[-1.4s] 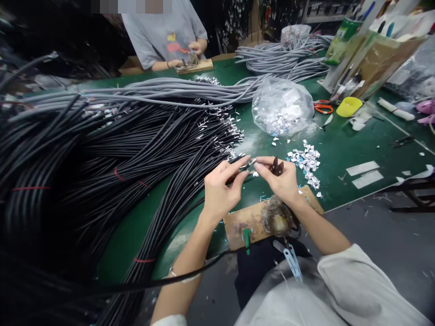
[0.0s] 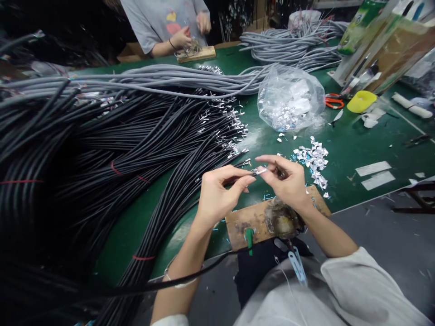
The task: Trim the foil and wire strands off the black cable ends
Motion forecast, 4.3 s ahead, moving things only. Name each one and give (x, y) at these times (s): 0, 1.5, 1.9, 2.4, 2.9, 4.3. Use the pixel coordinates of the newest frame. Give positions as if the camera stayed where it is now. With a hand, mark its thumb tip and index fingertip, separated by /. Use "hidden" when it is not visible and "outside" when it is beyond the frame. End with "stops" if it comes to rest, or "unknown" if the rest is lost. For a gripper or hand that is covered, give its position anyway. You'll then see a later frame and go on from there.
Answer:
dark thread snips: (280, 172) (283, 165) (282, 168) (285, 168) (284, 165) (281, 163)
right hand: (260, 170)/(255, 160) (256, 168)/(257, 171) (258, 173)/(257, 177) (265, 164)/(262, 162) (260, 170)/(258, 172) (260, 170)/(256, 173)

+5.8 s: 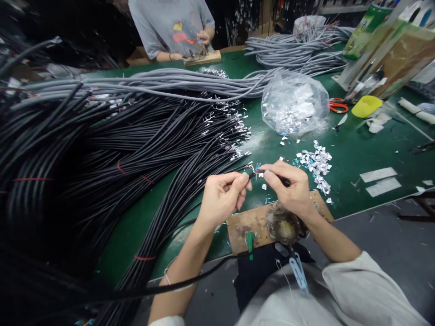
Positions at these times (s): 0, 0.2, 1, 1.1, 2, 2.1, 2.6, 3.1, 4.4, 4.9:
dark thread snips: (277, 177) (287, 173) (308, 160) (287, 168) (290, 166) (292, 167) (284, 169) (294, 165) (277, 178) (280, 178)
left hand: (252, 174)/(251, 191) (256, 181)/(253, 184) (254, 174)/(252, 193) (255, 176)/(253, 192) (260, 180)/(259, 193) (261, 181)/(261, 188) (257, 179)/(255, 195) (256, 178)/(256, 192) (242, 179)/(242, 186) (244, 174)/(246, 183)
right hand: (265, 173)/(256, 171) (262, 175)/(264, 170) (287, 154)/(285, 161) (266, 167)/(270, 169) (259, 172)/(265, 175) (261, 170)/(268, 174) (265, 169)/(270, 176) (280, 158)/(273, 163) (259, 174)/(249, 172) (262, 172)/(254, 171)

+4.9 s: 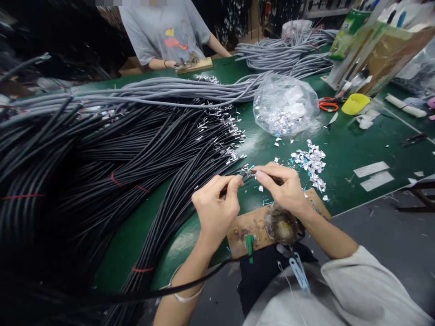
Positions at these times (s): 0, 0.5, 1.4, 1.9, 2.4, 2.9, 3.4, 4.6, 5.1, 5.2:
black cable with stripped end: (244, 177) (250, 179) (250, 180) (251, 184) (249, 180) (250, 184) (247, 181) stops
dark thread snips: (274, 178) (277, 178) (275, 178) (274, 178) (280, 173) (275, 171) (287, 161) (271, 179) (282, 175) (283, 176)
left hand: (238, 177)/(241, 186) (248, 182)/(245, 189) (246, 184)/(245, 183) (252, 185)/(248, 201) (248, 184)/(240, 205) (249, 183)/(245, 200) (245, 183)/(246, 187) (250, 182)/(244, 200) (244, 177)/(243, 196) (245, 178)/(244, 197)
right hand: (256, 174)/(248, 173) (256, 176)/(257, 178) (255, 175)/(259, 178) (258, 181)/(262, 187) (257, 176)/(261, 180) (256, 180)/(260, 186) (268, 160)/(268, 166) (253, 178)/(259, 183) (259, 175)/(253, 175) (260, 175)/(255, 176)

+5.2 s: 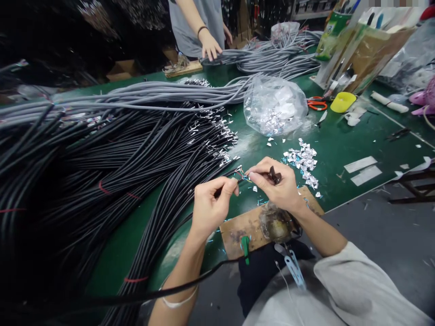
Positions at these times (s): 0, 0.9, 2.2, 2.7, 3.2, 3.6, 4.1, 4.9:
dark thread snips: (273, 176) (270, 166) (279, 170) (267, 167) (273, 178) (269, 182) (272, 168) (266, 169)
left hand: (236, 179)/(236, 198) (241, 182)/(244, 197) (239, 180)/(242, 186) (244, 182)/(245, 197) (239, 177)/(241, 190) (240, 178)/(242, 193) (241, 179)/(241, 195) (244, 184)/(250, 167)
right hand: (250, 175)/(246, 176) (249, 179)/(251, 185) (257, 169)/(251, 172) (248, 179)/(247, 181) (250, 180)/(246, 178) (250, 179)/(245, 176) (248, 180)/(243, 174) (245, 179)/(245, 177)

